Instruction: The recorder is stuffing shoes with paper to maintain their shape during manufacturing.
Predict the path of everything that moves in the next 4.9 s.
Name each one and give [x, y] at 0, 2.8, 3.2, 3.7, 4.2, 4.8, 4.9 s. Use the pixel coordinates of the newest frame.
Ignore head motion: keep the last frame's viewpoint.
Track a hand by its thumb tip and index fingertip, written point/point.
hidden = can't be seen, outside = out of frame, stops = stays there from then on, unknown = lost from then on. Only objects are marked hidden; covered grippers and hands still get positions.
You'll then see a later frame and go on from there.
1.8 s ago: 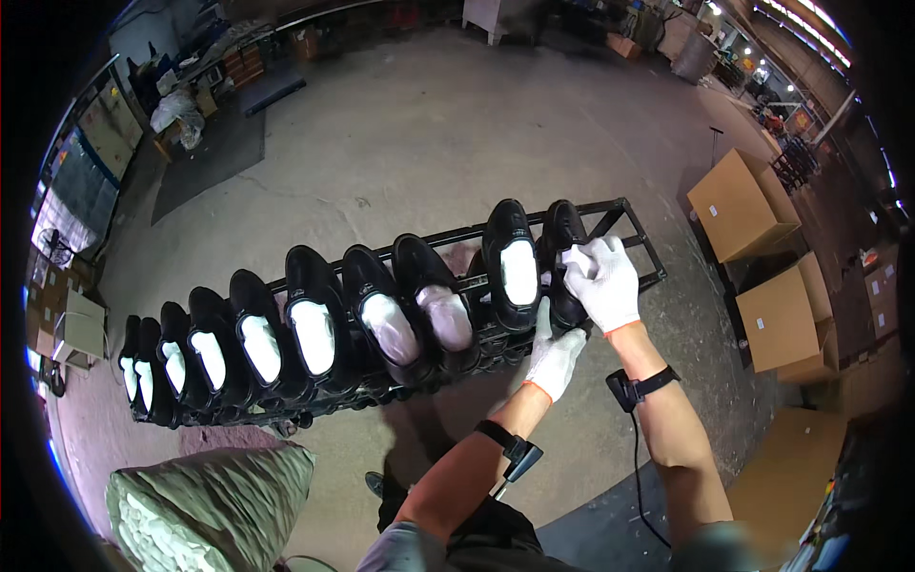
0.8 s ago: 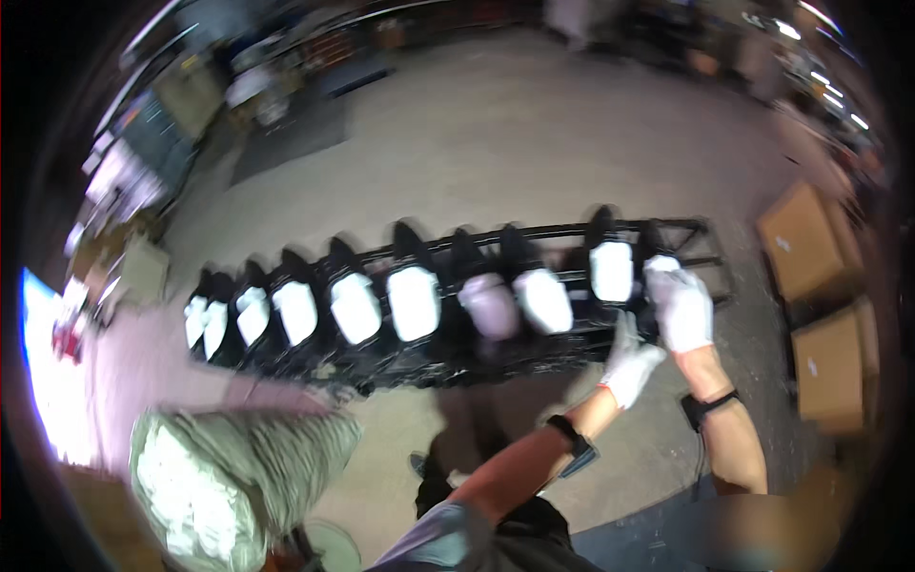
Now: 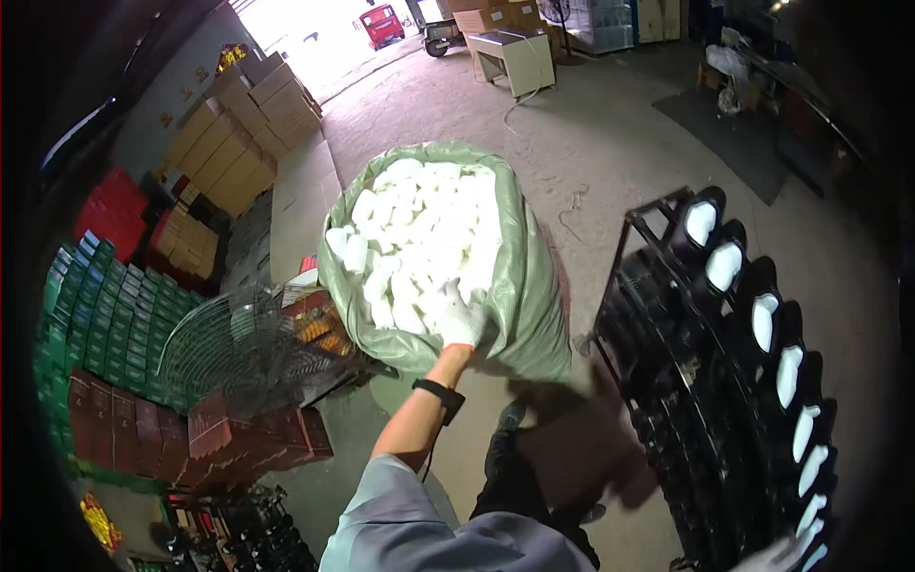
white paper stuffing wad: hidden [635, 343] [623, 340] [702, 362] [691, 317] [685, 324] [684, 326]
white paper stuffing wad: hidden [618, 376] [610, 375] [631, 391] [653, 383] [640, 374] [646, 377]
left hand: [467, 299]/[449, 279] [625, 362]/[644, 347] [620, 364]/[631, 340] [642, 379]/[646, 367] [654, 386]/[657, 356] [641, 385]/[646, 364] [650, 393]/[653, 369]

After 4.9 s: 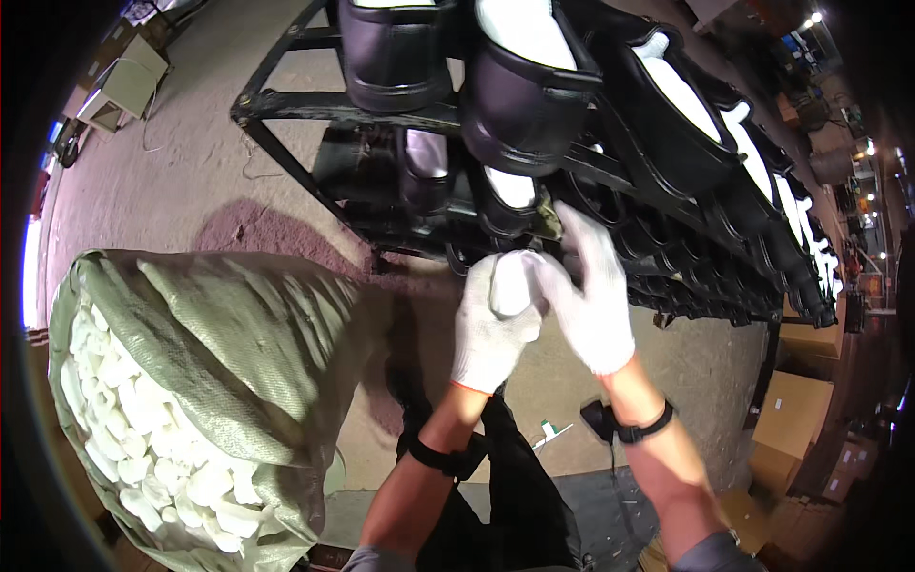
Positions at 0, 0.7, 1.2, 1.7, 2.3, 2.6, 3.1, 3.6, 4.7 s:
white paper stuffing wad: [515, 283] [662, 283] [576, 188] [591, 191] [609, 196] stops
white paper stuffing wad: hidden hidden hidden hidden [170, 310] [227, 327] [430, 367] [638, 358] [643, 206]
white paper stuffing wad: hidden hidden hidden hidden hidden [148, 385] [343, 408] [616, 377] [626, 311]
left hand: [540, 298]/[512, 261] [641, 311]/[628, 258] [610, 257]/[593, 233] [543, 363]/[541, 325] [231, 437]/[199, 432] [147, 396]/[142, 363] [172, 369]/[151, 353] [625, 413]/[598, 356] [629, 327]/[629, 321]
right hand: [536, 262]/[556, 218] [676, 274]/[670, 245] [585, 189]/[586, 178] [608, 181]/[602, 158] [194, 371]/[174, 357] [208, 435]/[189, 421] [464, 374]/[481, 341] [638, 385]/[653, 349] [653, 198]/[654, 182]

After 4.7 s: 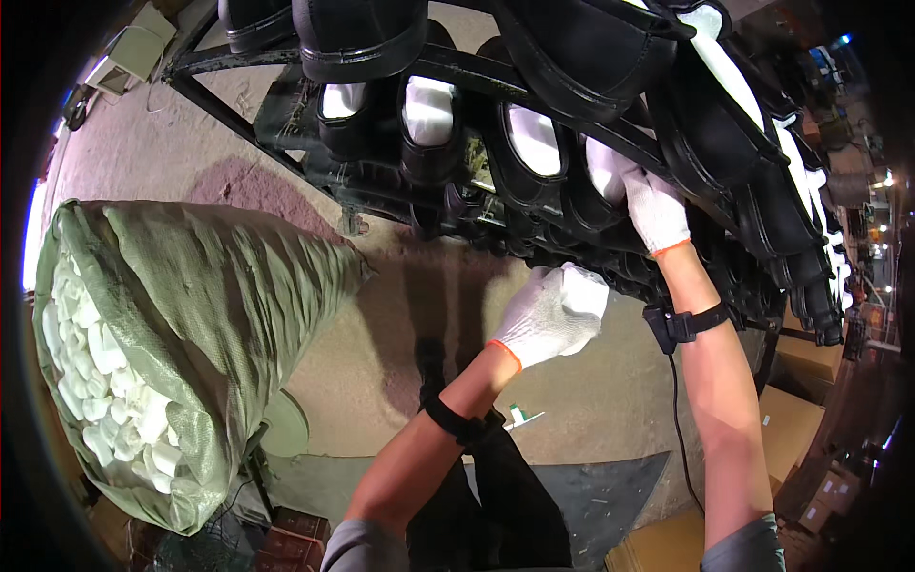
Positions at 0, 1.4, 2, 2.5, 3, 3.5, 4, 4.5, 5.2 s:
white paper stuffing wad: [583, 292] [657, 196] [654, 199] [659, 209] stops
white paper stuffing wad: hidden [614, 312] [595, 306] [722, 240] [707, 237] [691, 233] stops
white paper stuffing wad: hidden hidden hidden hidden hidden hidden hidden [371, 342] [722, 251]
left hand: [586, 311]/[587, 305] [627, 346]/[622, 321] [596, 337]/[591, 299] [689, 358]/[705, 318] [319, 414]/[299, 393] [188, 419]/[161, 386] [159, 361]/[157, 349] [159, 336]/[157, 340] [650, 413]/[638, 360]
right hand: [618, 159]/[623, 143] [664, 185]/[663, 178] [660, 197]/[653, 190] [735, 243]/[744, 230] [695, 215]/[692, 198] [333, 385]/[290, 352] [184, 388]/[166, 370] [377, 347]/[404, 288] [734, 239]/[742, 224]

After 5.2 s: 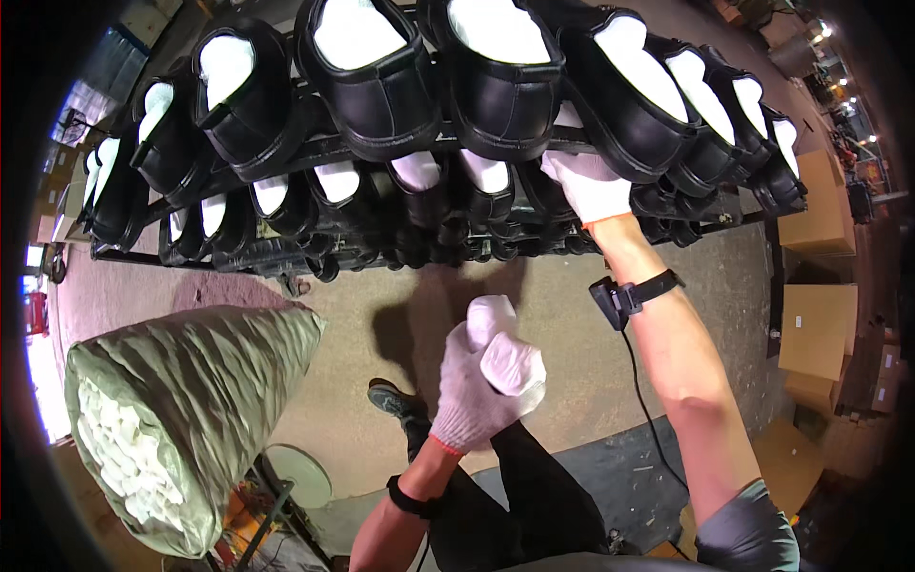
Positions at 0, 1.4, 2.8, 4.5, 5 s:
white paper stuffing wad: [512, 366] [507, 322] hidden [609, 174] [609, 174]
white paper stuffing wad: [489, 319] [489, 300] [550, 298] hidden hidden
left hand: [534, 383]/[486, 328] [527, 345]/[497, 314] [569, 338]/[578, 308] [488, 397]/[476, 368] [168, 470]/[148, 470]
right hand: [548, 140]/[556, 117] [563, 146]/[564, 139] [602, 153]/[601, 137] [554, 134]/[552, 106] [577, 230]/[593, 211]

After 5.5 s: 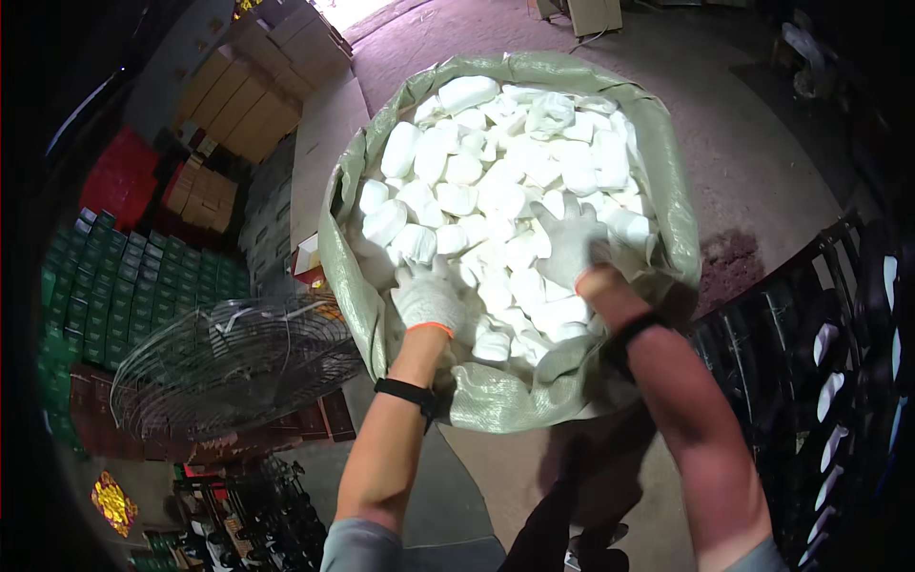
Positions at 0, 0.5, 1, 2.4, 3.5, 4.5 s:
white paper stuffing wad: hidden [593, 222] [676, 305] hidden hidden hidden
white paper stuffing wad: hidden hidden [490, 288] outside outside outside
white paper stuffing wad: hidden hidden [457, 260] outside outside outside
left hand: [459, 300]/[433, 262] [520, 291]/[496, 278] [499, 299]/[478, 283] outside outside outside
right hand: [541, 253]/[545, 206] [556, 270]/[571, 241] [662, 344]/[701, 283] unknown

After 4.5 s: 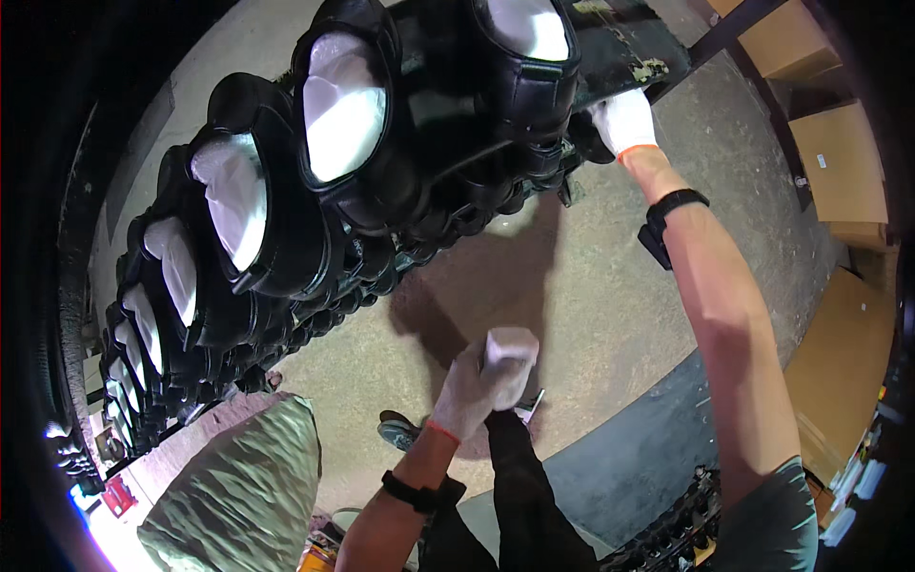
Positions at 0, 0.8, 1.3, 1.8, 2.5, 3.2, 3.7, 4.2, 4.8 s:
green woven sack of paper stuffing: [236, 493] [236, 493] [236, 493] [217, 547] [225, 559] outside outside [253, 537] [242, 539]
white paper stuffing wad: [509, 357] [604, 127] hidden hidden hidden hidden hidden hidden hidden
left hand: [516, 363]/[513, 342] [521, 250]/[569, 284] [391, 475]/[392, 471] outside outside outside outside outside outside
right hand: [584, 94]/[584, 73] [612, 119]/[636, 109] [589, 150]/[593, 140] [572, 138]/[581, 138] [460, 152]/[466, 140] unknown

